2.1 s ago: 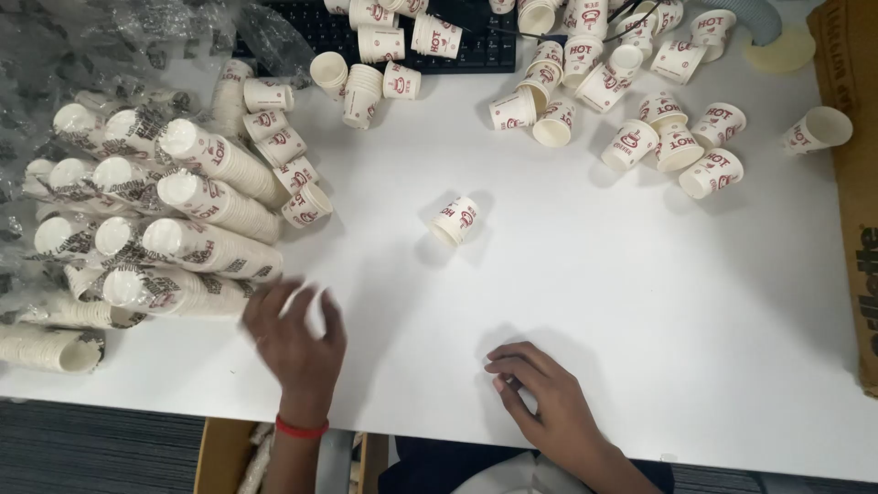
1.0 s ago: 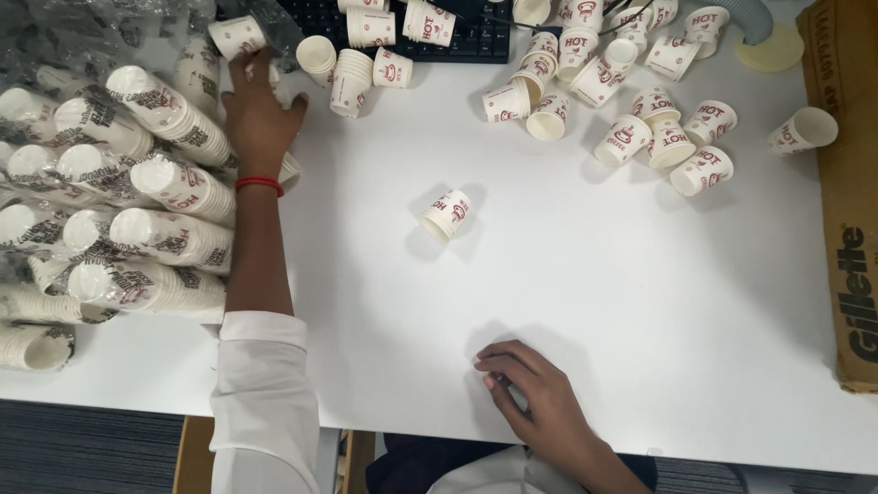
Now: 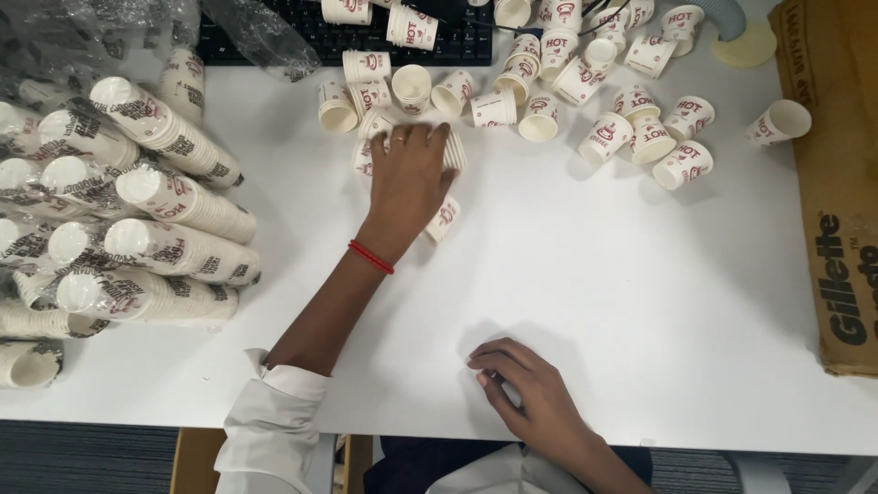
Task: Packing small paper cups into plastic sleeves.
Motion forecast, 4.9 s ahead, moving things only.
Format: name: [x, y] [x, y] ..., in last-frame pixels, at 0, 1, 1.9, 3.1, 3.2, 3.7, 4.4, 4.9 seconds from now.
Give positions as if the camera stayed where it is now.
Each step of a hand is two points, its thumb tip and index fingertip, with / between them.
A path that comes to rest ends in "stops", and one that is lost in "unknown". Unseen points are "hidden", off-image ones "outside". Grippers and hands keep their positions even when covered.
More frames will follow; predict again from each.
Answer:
tall stack of paper cups: [436, 148] [551, 283] [543, 292] stops
white paper cup with red print: [443, 218] [443, 218] [428, 240] hidden hidden hidden hidden hidden
white paper cup with red print: [605, 137] [605, 137] [605, 137] [605, 137] [605, 137] [584, 147] [576, 191] [566, 299]
white paper cup with red print: [332, 197] [417, 208] [417, 208] [417, 208] [417, 208] [452, 243] [548, 275] hidden
white paper cup with red print: [366, 158] [398, 170] stops
short stack of paper cups: [377, 129] [398, 137] stops
left hand: [452, 173]/[441, 126] [553, 312]/[551, 258] [474, 287]/[484, 242] [540, 328]/[521, 257] [514, 322]/[500, 246] [445, 264]/[462, 241] [538, 274]/[544, 250] [500, 257]/[524, 250]
right hand: [478, 377]/[473, 371] [668, 226]/[672, 194] [695, 198]/[670, 171] [564, 302]/[564, 242] [608, 259]/[600, 225] [594, 160]/[578, 131] [558, 207]/[555, 165] [536, 317]/[568, 289]

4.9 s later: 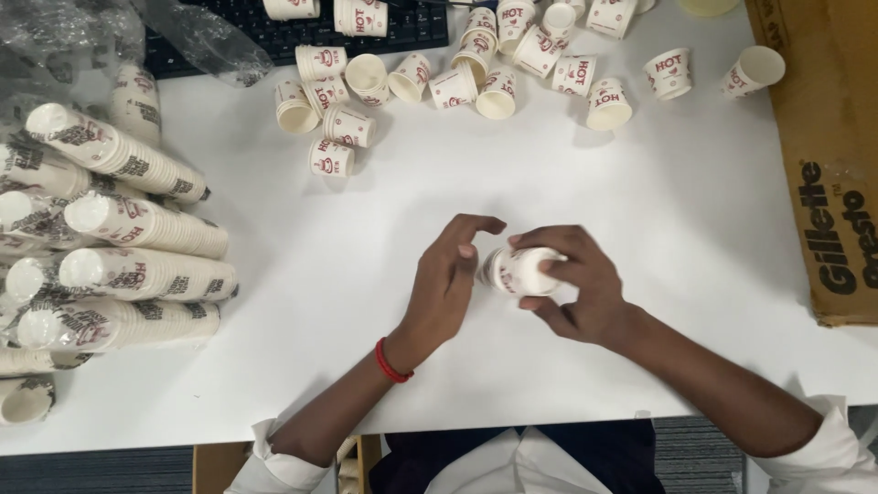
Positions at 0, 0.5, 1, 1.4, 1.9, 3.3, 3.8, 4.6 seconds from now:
tall stack of paper cups: [505, 272] [505, 272] [505, 272] [499, 265] [514, 260] [528, 283] [512, 283] [501, 264]
white paper cup with red print: [332, 159] [332, 159] [332, 159] [332, 159] [309, 202] hidden hidden hidden
short stack of paper cups: [348, 126] [360, 133] [418, 164] [500, 262] hidden hidden hidden hidden
white paper cup with red print: [453, 86] [453, 86] [453, 86] [453, 86] [445, 81] [526, 155] stops
left hand: [470, 237]/[497, 228] [373, 158]/[380, 107] [433, 182]/[406, 152] [513, 290]/[494, 239] [392, 207]/[355, 174] [489, 328]/[482, 254] [540, 319]/[522, 265] [399, 103]/[373, 49]
right hand: [514, 294]/[541, 263] [511, 292]/[530, 221] [549, 242]/[542, 180] [532, 193]/[546, 140] [470, 110]/[449, 65] [521, 304]/[547, 251] [508, 309]/[561, 243] [539, 278]/[560, 195]

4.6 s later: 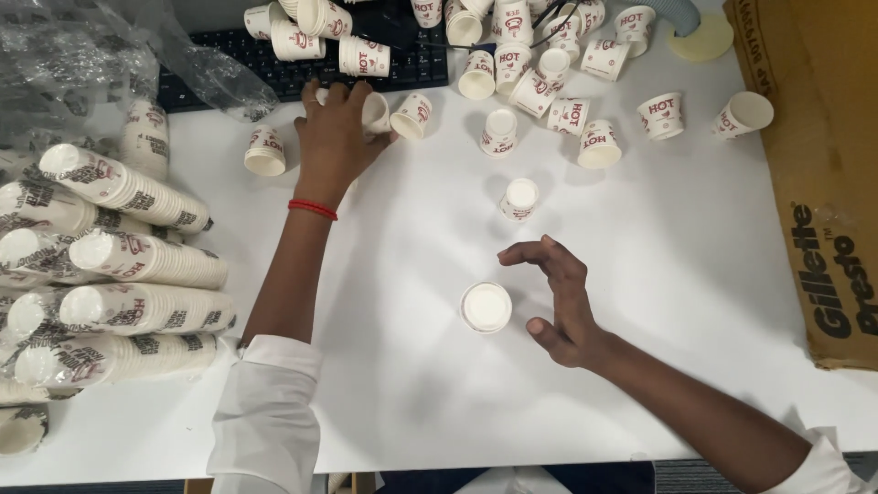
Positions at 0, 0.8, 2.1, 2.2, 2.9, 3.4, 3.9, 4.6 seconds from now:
tall stack of paper cups: [486, 307] [486, 307] [486, 307] [486, 307] [483, 398] [490, 313] [494, 299] [499, 294]
white paper cup with red print: hidden [385, 235] [249, 206] stops
short stack of paper cups: [333, 99] hidden [405, 257] [413, 262] [411, 278] [411, 278] [411, 278] [402, 256]
short stack of paper cups: [373, 111] [491, 253] [502, 317] [488, 335] [485, 318] [542, 262] [505, 294] hidden
left hand: [393, 140]/[368, 91] [490, 265]/[490, 225] [424, 264]/[422, 245] [437, 271]/[412, 252] [481, 470]/[493, 430] [516, 344]/[483, 283] [505, 347]/[466, 247] [420, 275]/[373, 213]
right hand: [524, 321]/[544, 241] [502, 274]/[503, 230] [526, 330]/[500, 315] [514, 344]/[493, 326] [503, 317]/[486, 299] [557, 267]/[559, 242] [490, 324]/[490, 278] [529, 241]/[504, 236]

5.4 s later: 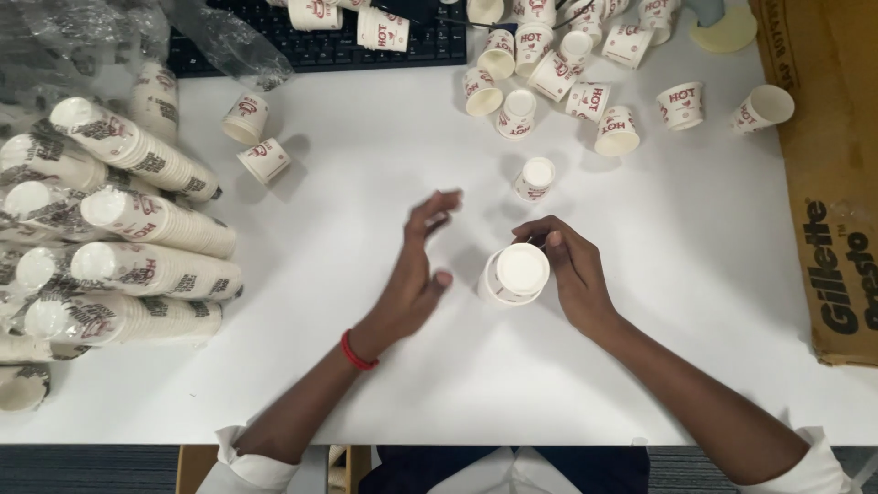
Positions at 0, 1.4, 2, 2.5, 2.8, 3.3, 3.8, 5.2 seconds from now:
tall stack of paper cups: [514, 276] [517, 280] [504, 299] stops
clear printed plastic sleeve: hidden [203, 31] [411, 270] [542, 447] [513, 457] [430, 369] [383, 385] [409, 360]
short stack of paper cups: hidden hidden hidden hidden hidden hidden [515, 289] [582, 287]
left hand: [463, 267]/[437, 191] [204, 27]/[184, 21] [328, 362]/[325, 358] [456, 488]/[457, 472] [484, 418]/[499, 360] [434, 382]/[433, 353] [427, 365]/[423, 356] [391, 354]/[392, 327]
right hand: [553, 232]/[518, 238] [539, 219]/[511, 243] [613, 391]/[590, 378] [578, 406]/[594, 362] [540, 399]/[547, 396] [509, 403]/[513, 363] [502, 325]/[531, 237] [617, 258]/[667, 215]

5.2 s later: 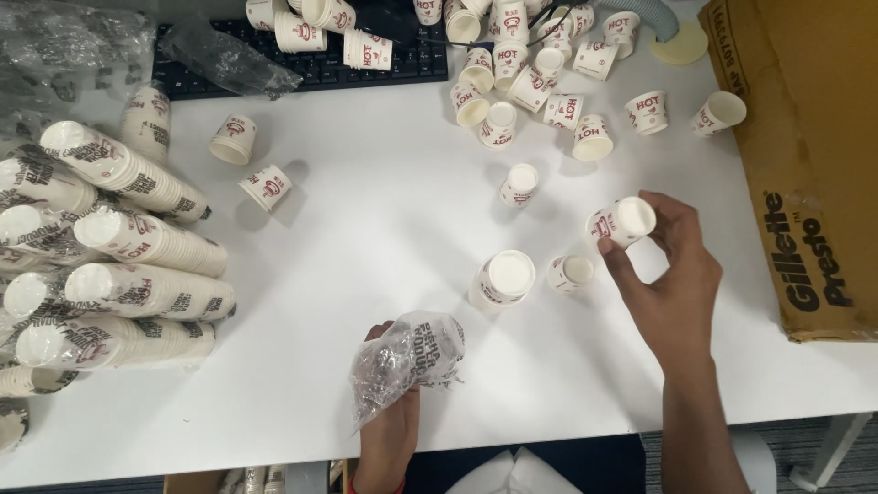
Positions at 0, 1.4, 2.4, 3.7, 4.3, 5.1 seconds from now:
tall stack of paper cups: [502, 280] [502, 280] [502, 280] [502, 280] [502, 280] [475, 266]
clear printed plastic sleeve: [407, 360] [371, 370] [455, 365] [606, 349] [573, 327] [470, 254]
short stack of paper cups: [620, 224] [598, 245] stops
short stack of paper cups: hidden [664, 251] [656, 269] stops
left hand: [390, 354]/[389, 329] [391, 344]/[394, 327] [466, 385]/[452, 358] [474, 300]/[472, 262] [474, 303]/[477, 264] [483, 332]/[465, 307]
right hand: [600, 242]/[641, 200] [653, 256]/[681, 244] [521, 374]/[501, 361] [588, 314]/[561, 276] [523, 307]/[521, 270] [510, 339]/[515, 308]

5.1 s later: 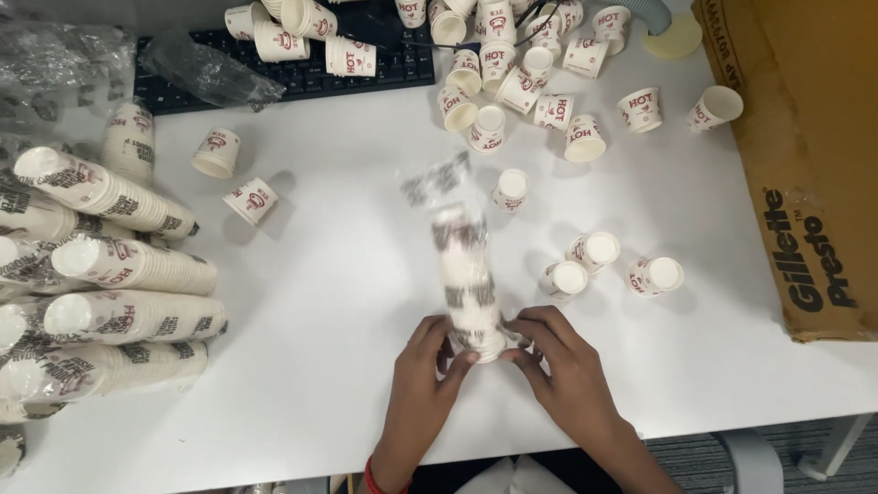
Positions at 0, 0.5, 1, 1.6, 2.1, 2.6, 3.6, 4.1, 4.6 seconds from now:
tall stack of paper cups: [469, 285] [485, 286] [489, 293] [520, 342] [527, 349] [510, 353] [473, 331] [384, 366] [144, 324]
clear printed plastic sleeve: [464, 268] [485, 286] [488, 293] [524, 332] [525, 343] [509, 348] [469, 326] [385, 359] [151, 319]
left hand: [479, 350]/[461, 323] [466, 357]/[451, 368] [499, 364]/[481, 373] [496, 376]/[476, 372] [523, 392]/[514, 362] [504, 379]/[498, 371] [502, 444]/[396, 412] [414, 387]/[328, 381] [259, 362]/[179, 350]
right hand: [508, 356]/[512, 324] [500, 353]/[516, 360] [523, 351]/[536, 354] [586, 334]/[576, 323] [530, 406]/[533, 348] [511, 385]/[528, 360] [556, 322]/[532, 329] [449, 400]/[424, 381] [448, 406]/[438, 373]

